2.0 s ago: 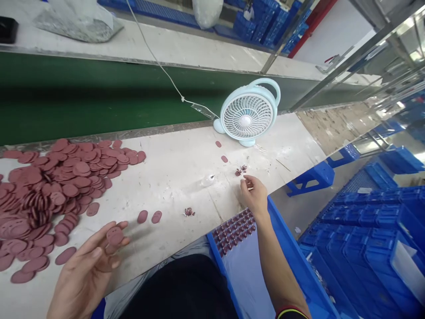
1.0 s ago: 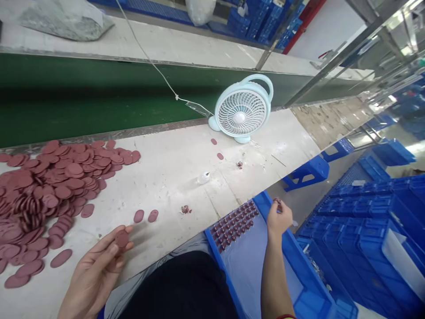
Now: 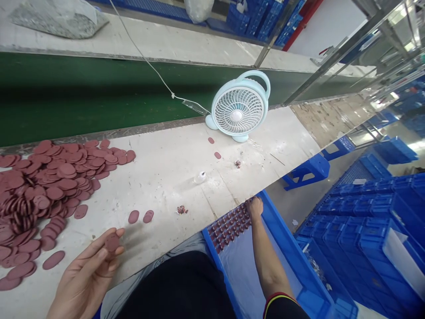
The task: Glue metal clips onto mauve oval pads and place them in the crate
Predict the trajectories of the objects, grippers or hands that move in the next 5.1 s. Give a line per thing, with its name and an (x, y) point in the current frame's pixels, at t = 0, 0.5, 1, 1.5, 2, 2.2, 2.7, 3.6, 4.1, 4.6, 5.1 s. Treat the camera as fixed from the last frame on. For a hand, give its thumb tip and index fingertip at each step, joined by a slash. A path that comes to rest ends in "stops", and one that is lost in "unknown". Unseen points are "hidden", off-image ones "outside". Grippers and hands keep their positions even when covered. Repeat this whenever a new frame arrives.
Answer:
mauve oval pad: (112, 243) (131, 238) (146, 240) (151, 239) (148, 240) (147, 242) (146, 242) (122, 243) (124, 242) (132, 244) (137, 249)
metal clip: (182, 210) (182, 210) (182, 210) (182, 210) (182, 210) (182, 210) (182, 210) (182, 210) (178, 214) (167, 225) (158, 238)
clear glue bottle: (199, 178) (199, 178) (201, 191) (200, 220) (196, 226) (201, 226) (202, 228) (213, 181) stops
left hand: (115, 246)/(113, 231) (128, 240)/(131, 226) (141, 242)/(148, 227) (146, 244)/(151, 232) (144, 246)/(146, 236) (144, 245)/(144, 236) (142, 247)/(142, 237) (117, 248)/(117, 241) (119, 247)/(121, 239) (127, 248)/(129, 241) (133, 257)/(131, 246)
right hand: (250, 194)/(254, 193) (226, 198)/(210, 203) (196, 188)/(183, 191) (176, 225)/(176, 215) (166, 236)/(169, 219) (169, 237)/(172, 219) (170, 238)/(170, 221) (185, 209)/(186, 204) (173, 217)/(179, 214) (168, 229)/(155, 227) (151, 254)/(144, 242)

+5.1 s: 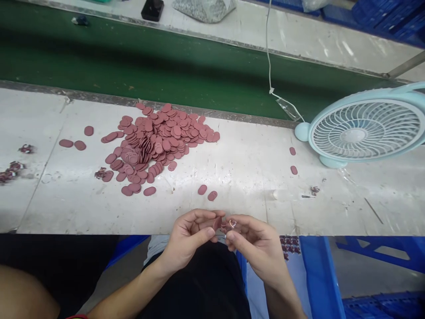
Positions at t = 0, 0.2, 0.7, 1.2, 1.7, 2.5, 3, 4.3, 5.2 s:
mauve oval pad: (220, 225) (221, 225) (221, 224) (223, 223) (253, 223) (297, 260) (297, 261) hidden hidden
metal clip: (230, 224) (226, 224) (226, 223) (229, 221) (263, 223) (303, 263) (304, 264) hidden hidden
clear glue bottle: (282, 195) (282, 195) (282, 195) (282, 195) (282, 195) (282, 195) (282, 195) (263, 210) (258, 223)
mauve oval pad: (202, 190) (202, 190) (202, 190) (202, 190) (202, 190) (207, 193) (211, 196) (217, 214) (215, 219)
left hand: (215, 229)/(215, 219) (216, 232)/(216, 228) (218, 232)/(216, 234) (218, 229)/(218, 231) (208, 213)/(211, 206) unknown
right hand: (230, 237)/(227, 223) (230, 234)/(224, 224) (227, 233)/(225, 225) (228, 227)/(227, 226) (264, 224)/(261, 222) (297, 259)/(299, 258) (299, 257)/(301, 256) (271, 208)/(253, 205) (241, 222)/(243, 211)

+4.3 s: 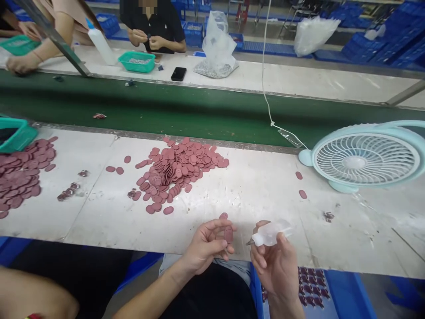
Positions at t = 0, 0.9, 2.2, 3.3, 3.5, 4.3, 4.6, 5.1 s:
clear glue bottle: (272, 233) (266, 245) (311, 235) hidden hidden hidden (311, 224) (311, 224)
mauve oval pad: (227, 234) (226, 238) (225, 243) hidden hidden hidden (175, 217) (195, 222)
metal clip: (97, 116) (97, 116) (97, 116) (97, 116) (97, 116) (101, 113) (227, 183) (250, 189)
metal clip: (102, 116) (102, 116) (102, 116) (102, 116) (102, 116) (169, 132) (244, 193) (248, 197)
left hand: (230, 243)/(231, 224) (225, 240)/(230, 230) (223, 245)/(227, 233) unknown
right hand: (276, 230)/(260, 227) (249, 241)/(251, 231) (316, 234)/(300, 220) (184, 167)/(185, 167) (155, 133)/(158, 129) (196, 143)/(196, 143) (250, 195)/(246, 193) (245, 195)/(243, 197)

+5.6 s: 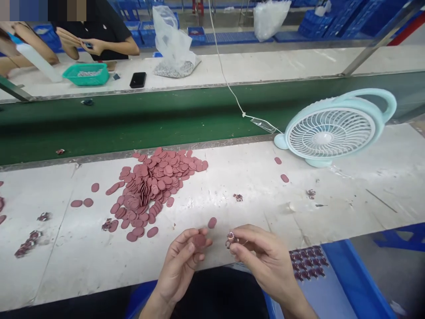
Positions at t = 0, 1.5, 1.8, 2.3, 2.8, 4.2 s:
mauve oval pad: (199, 241) (223, 253) (227, 252) (230, 257) (231, 259) (332, 276)
metal clip: (230, 239) (225, 248) (229, 248) (231, 255) (231, 257) (339, 280)
left hand: (194, 243)/(197, 232) (222, 260)/(221, 260) (225, 259)/(226, 259) (226, 265)/(228, 264) (227, 268)/(228, 268) unknown
right hand: (233, 247)/(228, 238) (228, 256)/(226, 250) (233, 260)/(231, 251) (236, 266)/(235, 256) (236, 266)/(235, 259) (332, 274)/(335, 273)

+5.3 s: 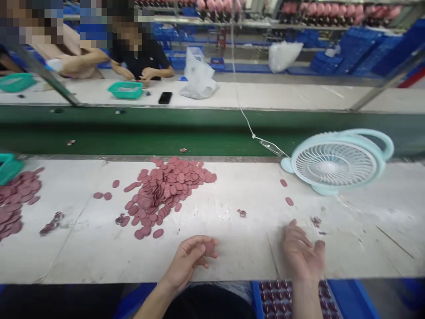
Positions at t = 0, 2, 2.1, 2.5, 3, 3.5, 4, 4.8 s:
clear glue bottle: hidden hidden (266, 272) hidden hidden hidden (288, 220) (288, 220)
mauve oval pad: (209, 247) (222, 254) (222, 254) (216, 251) (204, 243) (197, 242) (215, 247) (217, 251)
metal clip: (183, 151) (183, 151) (183, 151) (183, 151) (183, 151) (230, 158) (218, 243) (219, 248)
left hand: (207, 244)/(211, 241) (220, 256)/(226, 245) (219, 256)/(226, 244) (213, 252)/(220, 241) (201, 243)/(207, 236) (194, 240)/(200, 233) (212, 252)/(216, 239) (216, 256)/(215, 258)

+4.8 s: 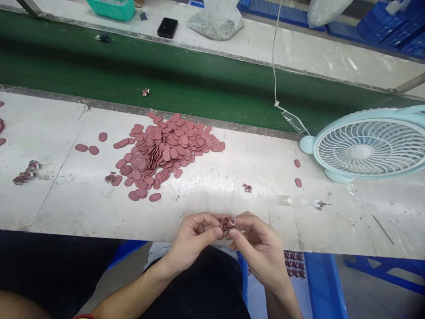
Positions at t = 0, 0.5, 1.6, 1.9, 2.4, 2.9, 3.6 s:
mauve oval pad: (225, 225) (225, 227) (254, 233) (263, 243) (277, 258) (287, 290) (254, 291)
metal clip: (230, 223) (228, 224) (266, 234) (274, 248) (290, 265) (294, 296) (258, 294)
small bunch of mauve oval pads: hidden hidden (168, 172) (147, 184) (196, 185) (220, 200) (217, 200)
left hand: (223, 229)/(222, 231) (222, 232)/(223, 236) (190, 192)/(189, 178) (166, 198)/(164, 180) (199, 224)/(205, 199) (233, 194)/(234, 186) (240, 189)/(233, 182)
right hand: (232, 233)/(230, 224) (231, 234)/(230, 227) (265, 235)/(263, 231) (272, 252)/(271, 243) (287, 266)/(286, 259) (289, 292)/(289, 289) (256, 290)/(254, 293)

